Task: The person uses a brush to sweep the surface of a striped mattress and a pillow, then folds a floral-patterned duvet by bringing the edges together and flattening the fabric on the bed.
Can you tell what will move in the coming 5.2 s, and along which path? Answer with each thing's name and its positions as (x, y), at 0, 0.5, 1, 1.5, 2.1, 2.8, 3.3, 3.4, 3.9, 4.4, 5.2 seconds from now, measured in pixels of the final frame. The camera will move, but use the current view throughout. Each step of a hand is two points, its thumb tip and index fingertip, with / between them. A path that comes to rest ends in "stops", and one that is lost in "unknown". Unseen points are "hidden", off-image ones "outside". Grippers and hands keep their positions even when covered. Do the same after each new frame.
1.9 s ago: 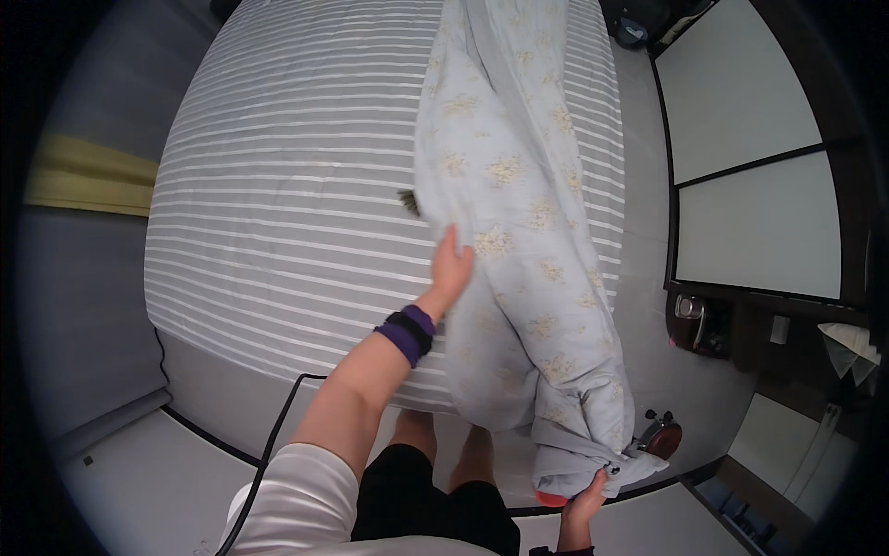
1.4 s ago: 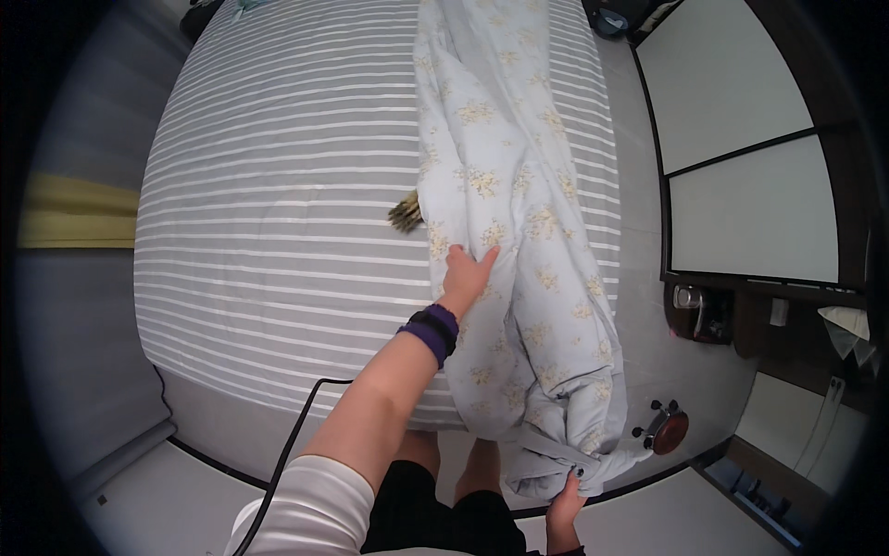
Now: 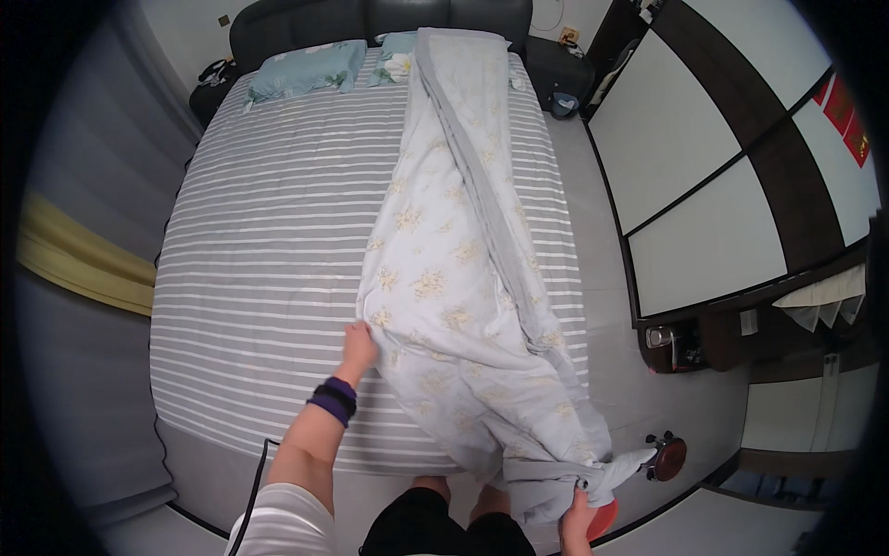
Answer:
pale floral duvet: (458, 271) (473, 309) (548, 392) (595, 468) (595, 469) (542, 490) (497, 444) (486, 434) (487, 447) (464, 459) (437, 425)
left hand: (373, 337)/(371, 330) (557, 526)/(567, 477) (557, 508)/(545, 485) (525, 547)/(514, 531) (531, 489)/(479, 489) (310, 536)/(307, 525) outside/(351, 551) (362, 551)/(365, 544) (573, 529)/(560, 508) outside/(446, 536) (403, 549)/(407, 540)
right hand: (578, 488)/(587, 475) (554, 497)/(563, 479) (629, 518)/(630, 499) (702, 515)/(695, 494) outside (727, 492)/(719, 476) (674, 492)/(676, 474) (652, 506)/(658, 487) outside/(562, 551) outside (450, 544)/(445, 541)

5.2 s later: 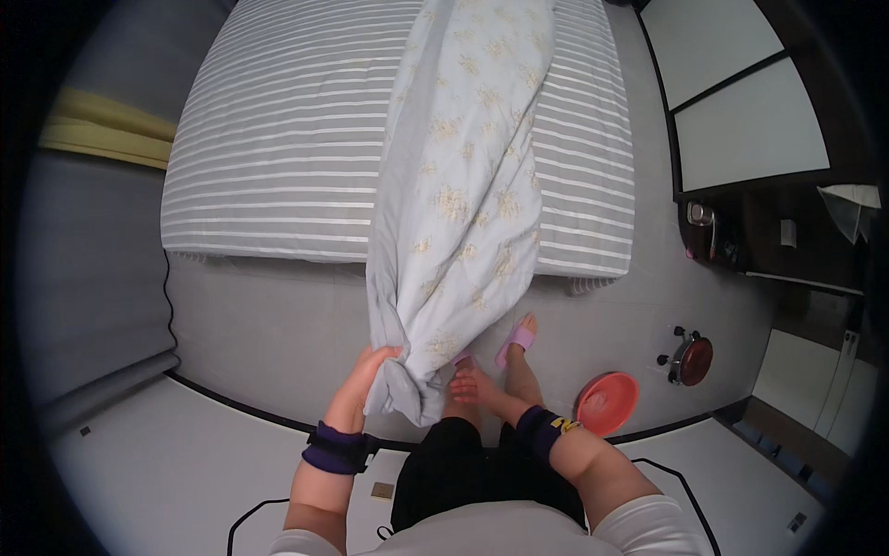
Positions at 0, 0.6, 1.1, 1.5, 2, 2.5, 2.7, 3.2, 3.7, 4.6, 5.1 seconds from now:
pale floral duvet: (465, 160) (450, 174) (470, 175) (469, 184) (487, 189) (495, 194) (493, 190) (499, 107) (516, 101) (498, 94) (497, 51)
left hand: (398, 349)/(407, 344) (385, 361)/(394, 358) (385, 346)/(387, 340) (386, 349)/(384, 344) (418, 297)/(391, 283) (423, 308)/(428, 303) (423, 342)/(429, 334) (338, 375)/(340, 327) (382, 353)/(394, 359) (396, 308)/(409, 311) (393, 153)/(403, 154)
right hand: (460, 375)/(454, 373) (524, 325)/(514, 313) (525, 417)/(519, 397) (531, 398)/(521, 396) (568, 385)/(550, 387) (561, 400)/(539, 397) (568, 388)/(544, 380) (699, 385)/(675, 366) (645, 389)/(628, 381) (666, 294)/(650, 303) (666, 159)/(642, 165)

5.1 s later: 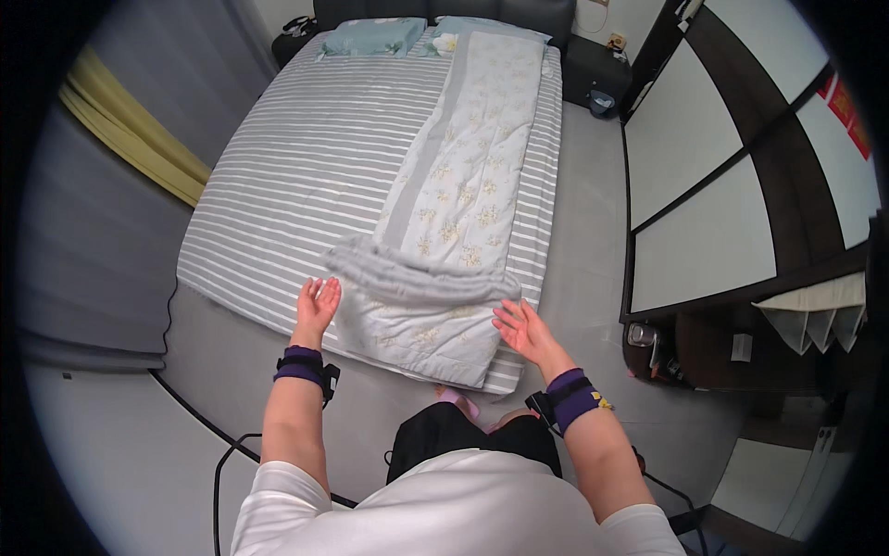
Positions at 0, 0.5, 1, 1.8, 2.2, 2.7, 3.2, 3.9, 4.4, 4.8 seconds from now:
pale floral duvet: (461, 195) (461, 195) (461, 195) (461, 195) (461, 195) (461, 195) (472, 169) (468, 151) (452, 140) (462, 134)
left hand: (315, 283)/(323, 283) (423, 343)/(429, 344) (534, 290)/(533, 293) (470, 212)/(471, 215) (465, 193)/(465, 196) (443, 171)/(427, 169) (429, 182)/(415, 182) (409, 172)/(398, 167) (406, 159)/(396, 155) (457, 154)/(443, 150)
right hand: (523, 303)/(501, 307) (553, 314)/(543, 316) (618, 269)/(611, 270) (549, 151)/(542, 156) (501, 135)/(499, 141) (447, 122)/(438, 121) (458, 107)/(451, 106) (438, 102)/(431, 99) (432, 98)/(425, 93) (468, 122)/(457, 116)

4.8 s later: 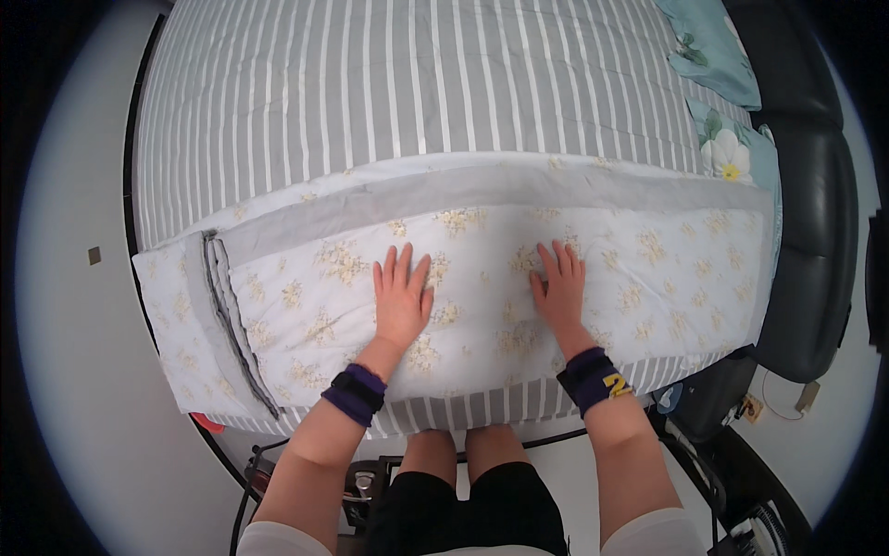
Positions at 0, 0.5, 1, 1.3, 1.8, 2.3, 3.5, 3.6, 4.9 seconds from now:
pale floral duvet: (469, 278) (469, 278) (469, 278) (592, 271) (635, 301) (620, 330) (423, 326) (423, 326) (292, 304)
left hand: (427, 292)/(424, 260) (448, 426)/(461, 405) (493, 391)/(479, 381) (514, 351)/(517, 351) (544, 384)/(547, 381) (542, 397)/(542, 399) (464, 439)/(463, 433) (465, 438)/(464, 432) (265, 402)/(272, 393)
right hand: (536, 275)/(543, 248) (559, 396)/(577, 374) (671, 352)/(676, 347) (724, 332)/(714, 331) (772, 342)/(765, 331) (762, 345)/(756, 336) (549, 405)/(546, 392) (550, 404)/(546, 392) (251, 352)/(276, 319)

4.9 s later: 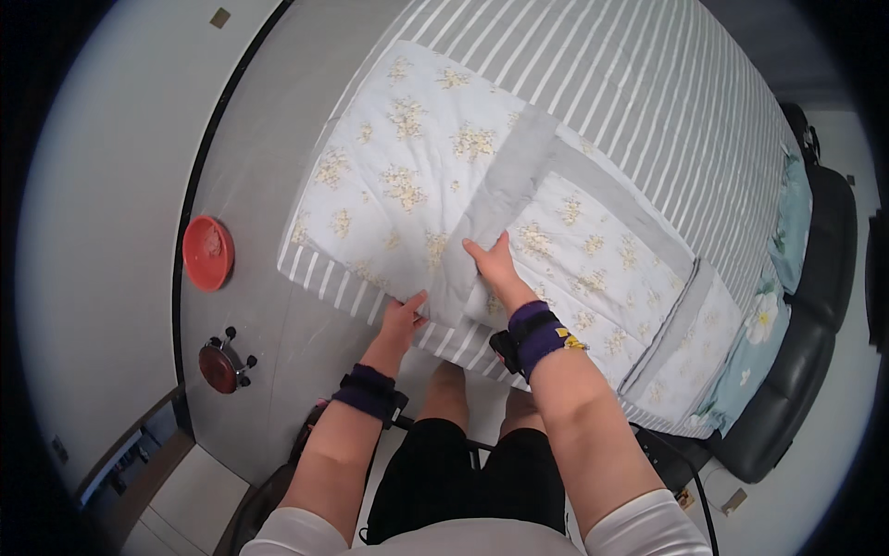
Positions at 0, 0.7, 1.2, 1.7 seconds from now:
left hand: (424, 296)/(414, 291) (400, 288)/(402, 288) (419, 302)/(424, 303) (419, 307)/(426, 302)
right hand: (467, 239)/(500, 228) (508, 256)/(532, 237) (505, 229)/(498, 231) (551, 180)/(596, 161)

